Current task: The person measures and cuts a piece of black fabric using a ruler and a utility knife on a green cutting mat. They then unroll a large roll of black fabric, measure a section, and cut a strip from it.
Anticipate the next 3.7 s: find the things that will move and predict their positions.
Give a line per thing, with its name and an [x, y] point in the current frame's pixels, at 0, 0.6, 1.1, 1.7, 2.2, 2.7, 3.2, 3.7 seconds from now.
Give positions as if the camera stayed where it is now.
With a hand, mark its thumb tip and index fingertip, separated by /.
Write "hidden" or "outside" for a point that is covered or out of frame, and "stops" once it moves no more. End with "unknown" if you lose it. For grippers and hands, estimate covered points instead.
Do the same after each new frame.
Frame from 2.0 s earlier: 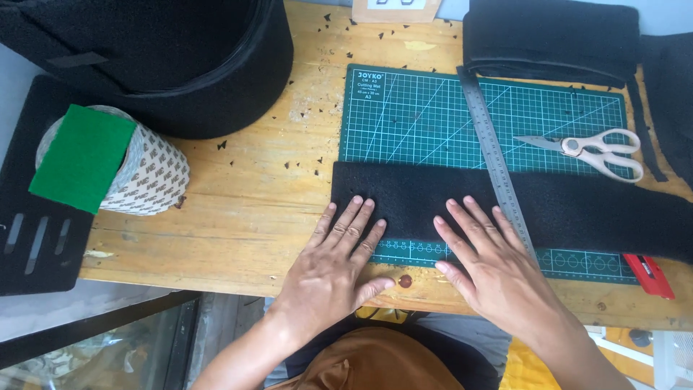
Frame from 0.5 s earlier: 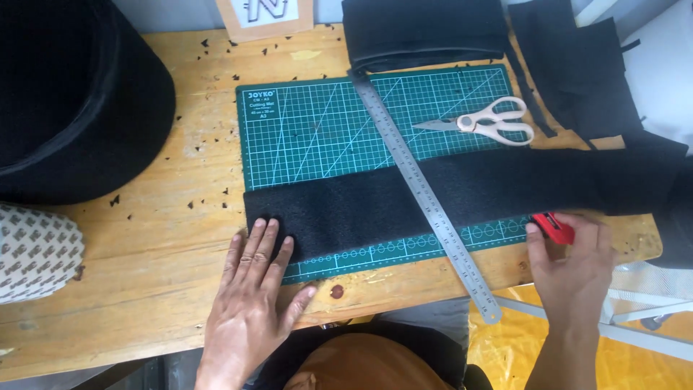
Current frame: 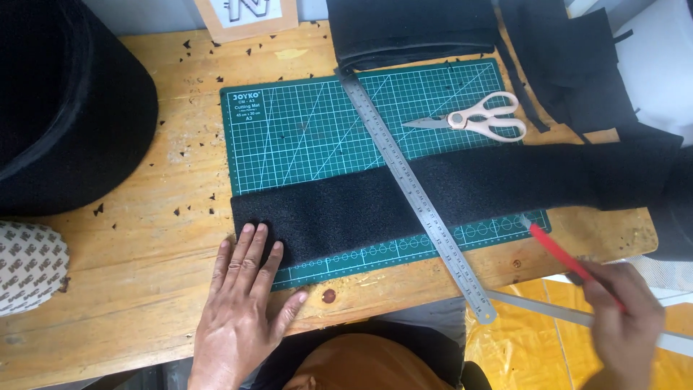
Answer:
red utility knife: [567, 260] [535, 99] [516, 90] stops
long black fabric strip: [455, 188] [455, 188] [455, 188] [455, 188] [469, 182] stops
right hand: [593, 282]/[578, 266] [541, 117]/[550, 93] [614, 128]/[625, 107] [619, 198]/[650, 174] [658, 172]/outside [649, 167]/outside [685, 157]/outside [667, 197]/outside

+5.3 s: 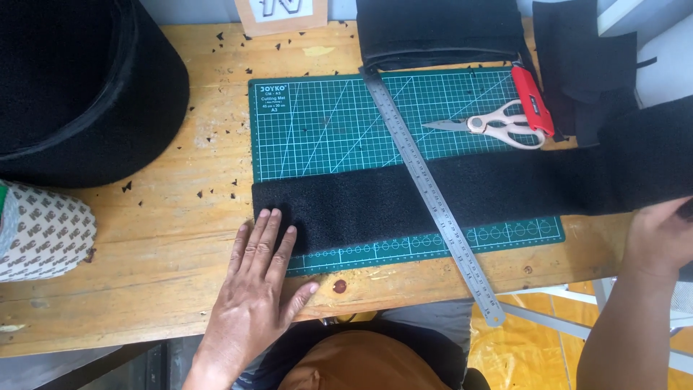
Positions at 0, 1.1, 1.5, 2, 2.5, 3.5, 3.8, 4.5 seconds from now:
long black fabric strip: [485, 188] [482, 181] [450, 175] [440, 187] [446, 180] [445, 191] [440, 198] [429, 191]
left hand: [319, 287]/[293, 227] [457, 121]/[449, 144] [452, 108]/[449, 124] [457, 132]/[453, 134] [460, 131]/[459, 99] [461, 133]/[468, 99] [468, 133]/[465, 121] [461, 121]/[446, 148]
right hand: [680, 197]/[682, 192] [532, 179]/[544, 152] [469, 197]/[490, 152] [475, 195]/[455, 156] [497, 170]/[485, 139] [477, 165]/[451, 157] [476, 173]/[466, 156] [443, 197]/[463, 157]

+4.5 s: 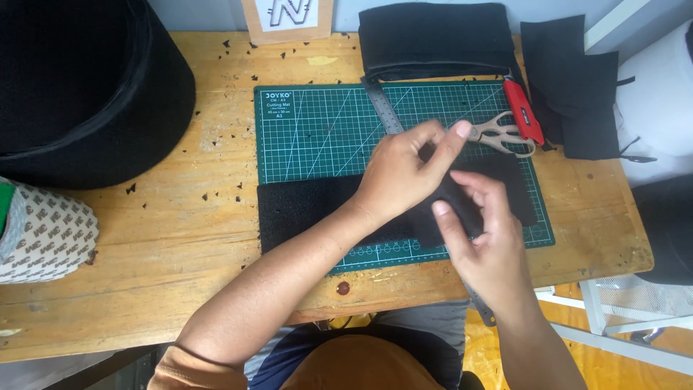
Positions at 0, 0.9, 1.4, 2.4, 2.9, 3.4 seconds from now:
long black fabric strip: [437, 199] [450, 206] [450, 209] [488, 211] [498, 216] [484, 214]
left hand: [467, 135]/[451, 159] [480, 159]/[466, 171] [478, 148]/[476, 164] [539, 170]/[520, 157] [604, 129]/[551, 158] [552, 160]/[519, 143]
right hand: [447, 206]/[465, 168] [464, 215]/[472, 181] [442, 228]/[470, 187] [498, 221]/[533, 180] [541, 209]/[573, 179] [521, 204]/[527, 202]

